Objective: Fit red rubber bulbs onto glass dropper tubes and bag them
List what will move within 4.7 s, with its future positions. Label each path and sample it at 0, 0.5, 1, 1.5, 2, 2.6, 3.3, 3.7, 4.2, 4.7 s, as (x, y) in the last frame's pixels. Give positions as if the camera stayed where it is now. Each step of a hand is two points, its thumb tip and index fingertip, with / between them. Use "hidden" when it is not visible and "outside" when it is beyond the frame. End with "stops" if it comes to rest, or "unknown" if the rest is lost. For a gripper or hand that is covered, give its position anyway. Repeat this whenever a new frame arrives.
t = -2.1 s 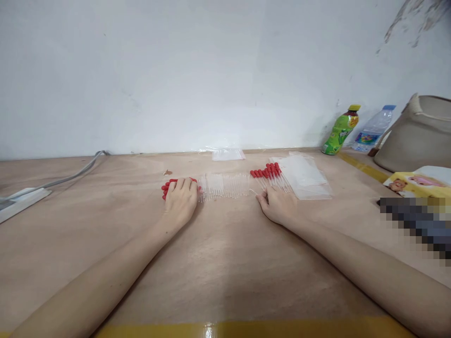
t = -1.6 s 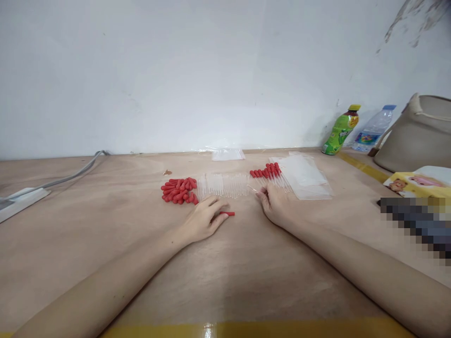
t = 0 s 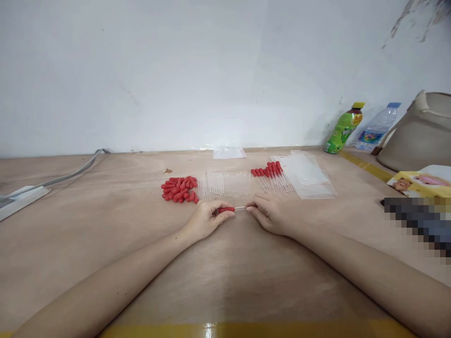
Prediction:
red rubber bulb: (228, 209) (226, 214) (225, 214) (239, 188) (266, 170) hidden hidden hidden hidden hidden
glass dropper tube: (245, 207) (244, 212) (243, 213) (255, 193) hidden hidden hidden hidden hidden hidden
red rubber bulb: hidden hidden hidden hidden hidden hidden hidden hidden (225, 211) (226, 201)
glass dropper tube: hidden hidden hidden hidden hidden hidden (250, 185) (252, 189) (246, 194) (241, 203)
left hand: (234, 213)/(233, 212) (234, 217)/(234, 215) (234, 217)/(234, 216) (228, 208)/(226, 198) (226, 211)/(227, 210) (208, 195)/(206, 194) (195, 192)/(190, 194) (191, 191)/(194, 193) (228, 212)/(232, 209) (228, 203)/(229, 205)
right hand: (250, 209)/(247, 210) (251, 211)/(247, 214) (244, 211)/(247, 219) (258, 193)/(257, 199) (268, 176)/(271, 182) (255, 184)/(257, 187) (252, 187)/(254, 188) (258, 193)/(260, 195) (254, 198)/(246, 195) (247, 207)/(243, 207)

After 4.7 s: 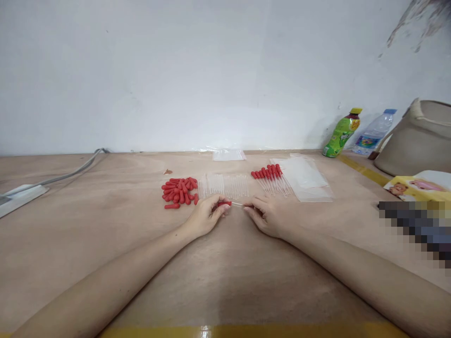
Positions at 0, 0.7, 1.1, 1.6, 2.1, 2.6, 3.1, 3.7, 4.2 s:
red rubber bulb: (226, 203) (224, 208) (225, 210) (224, 211) (249, 175) (263, 173) hidden hidden hidden
glass dropper tube: (242, 205) (241, 209) (242, 210) (242, 211) (258, 184) hidden hidden hidden hidden
glass dropper tube: hidden hidden hidden hidden hidden hidden hidden (252, 188) (248, 203)
left hand: (228, 205)/(230, 206) (231, 212)/(230, 211) (231, 214)/(232, 212) (231, 215)/(233, 213) (230, 211)/(229, 196) (230, 211)/(231, 207) (211, 196)/(205, 195) (199, 196)/(194, 199) (230, 214)/(230, 213)
right hand: (247, 208)/(243, 209) (246, 210)/(243, 209) (248, 210)/(246, 214) (243, 212)/(244, 218) (262, 187)/(264, 196) (263, 179)/(268, 183) (250, 185)/(251, 184) (256, 190)/(254, 189) (255, 204)/(250, 205)

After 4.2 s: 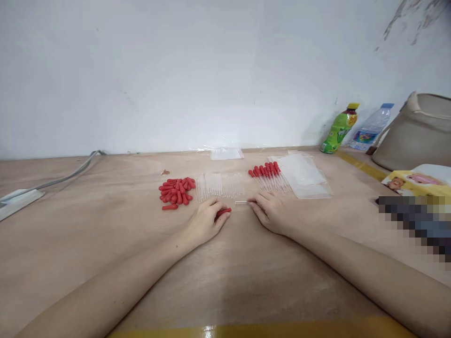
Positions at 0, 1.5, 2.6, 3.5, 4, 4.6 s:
red rubber bulb: (224, 211) (225, 210) (246, 174) hidden hidden hidden
glass dropper tube: (246, 202) (243, 208) (257, 185) hidden hidden hidden
glass dropper tube: hidden hidden hidden hidden (241, 179) (249, 192)
left hand: (228, 213)/(228, 213) (231, 213)/(233, 211) (225, 210)/(227, 198) (225, 210)/(227, 209) (177, 203)/(181, 205) (183, 212)/(192, 212)
right hand: (253, 203)/(249, 204) (249, 208)/(247, 211) (259, 185)/(260, 191) (244, 180)/(248, 181) (243, 179)/(245, 182) (254, 195)/(256, 195)

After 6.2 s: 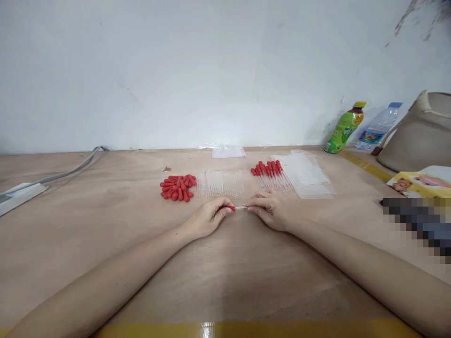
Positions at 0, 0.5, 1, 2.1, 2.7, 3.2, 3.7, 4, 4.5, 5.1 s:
red rubber bulb: (230, 207) (227, 206) (227, 210) (226, 210) (269, 170) (265, 168) hidden hidden hidden hidden
glass dropper tube: (245, 207) (245, 203) (245, 208) (243, 210) (281, 173) hidden hidden hidden hidden hidden
glass dropper tube: hidden hidden hidden hidden hidden hidden (243, 176) (241, 169) (248, 192) (240, 200)
left hand: (230, 209)/(233, 210) (232, 208)/(235, 206) (232, 212)/(236, 211) (232, 214)/(235, 209) (227, 210)/(231, 204) (226, 211)/(228, 210) (199, 192)/(196, 192) (192, 192)/(188, 193) (215, 201)/(213, 203) (225, 203)/(228, 201)
right hand: (250, 208)/(244, 208) (252, 204)/(248, 202) (251, 207)/(249, 211) (243, 209)/(247, 220) (273, 172)/(278, 181) (262, 172)/(268, 180) (244, 180)/(245, 178) (244, 175)/(246, 176) (256, 194)/(250, 190) (251, 202)/(248, 204)

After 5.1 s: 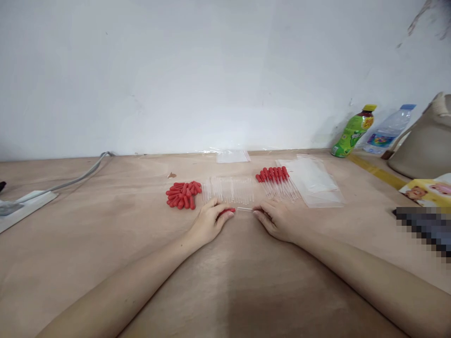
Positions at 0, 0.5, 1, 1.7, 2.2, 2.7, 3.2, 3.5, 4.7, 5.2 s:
red rubber bulb: (229, 210) (232, 215) (229, 212) (229, 217) (229, 218) (227, 218) (274, 169) (271, 173) hidden hidden
glass dropper tube: (247, 209) (248, 215) (247, 212) (246, 216) (246, 218) (244, 218) hidden hidden hidden hidden
left hand: (232, 212)/(235, 210) (236, 218)/(238, 219) (237, 217)/(236, 210) (237, 220)/(238, 218) (237, 223)/(239, 218) (234, 221)/(238, 215) (230, 225)/(238, 214) (230, 225)/(239, 212) (198, 189)/(187, 187) (192, 187)/(183, 187)
right hand: (258, 212)/(255, 213) (255, 214)/(250, 218) (255, 212)/(251, 211) (249, 216)/(248, 222) (247, 217)/(254, 228) (246, 218)/(250, 227) (276, 173)/(278, 182) (270, 176)/(275, 185) (254, 200)/(253, 203) (253, 203)/(253, 206)

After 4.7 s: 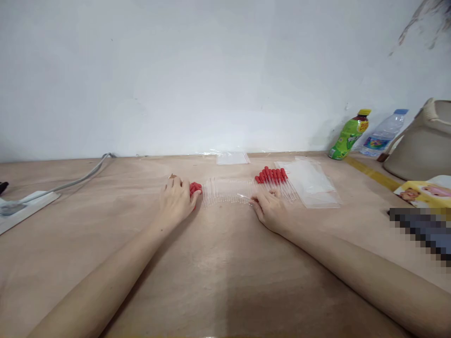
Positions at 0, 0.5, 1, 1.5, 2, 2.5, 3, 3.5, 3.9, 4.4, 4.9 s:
red rubber bulb: hidden hidden (227, 216) (228, 213) (228, 212) (229, 214) (228, 210) (229, 215) (229, 217) (232, 204) (279, 172)
glass dropper tube: (247, 198) (246, 203) (247, 203) (243, 211) (244, 212) (244, 213) (242, 210) (243, 216) (243, 217) (248, 205) hidden
left hand: (198, 190)/(188, 188) (193, 188)/(184, 188) (228, 218)/(228, 213) (230, 214)/(234, 211) (230, 214)/(234, 213) (233, 218)/(235, 215) (228, 216)/(233, 205) (231, 220)/(237, 214) (234, 222)/(238, 215) (231, 221)/(233, 201) (227, 220)/(224, 222)
right hand: (253, 201)/(252, 204) (252, 204)/(252, 207) (256, 206)/(249, 203) (249, 213)/(245, 211) (250, 214)/(244, 212) (252, 213)/(245, 214) (254, 211)/(246, 211) (252, 216)/(244, 218) (246, 217)/(241, 220) (251, 206)/(249, 211) (278, 178)/(281, 185)

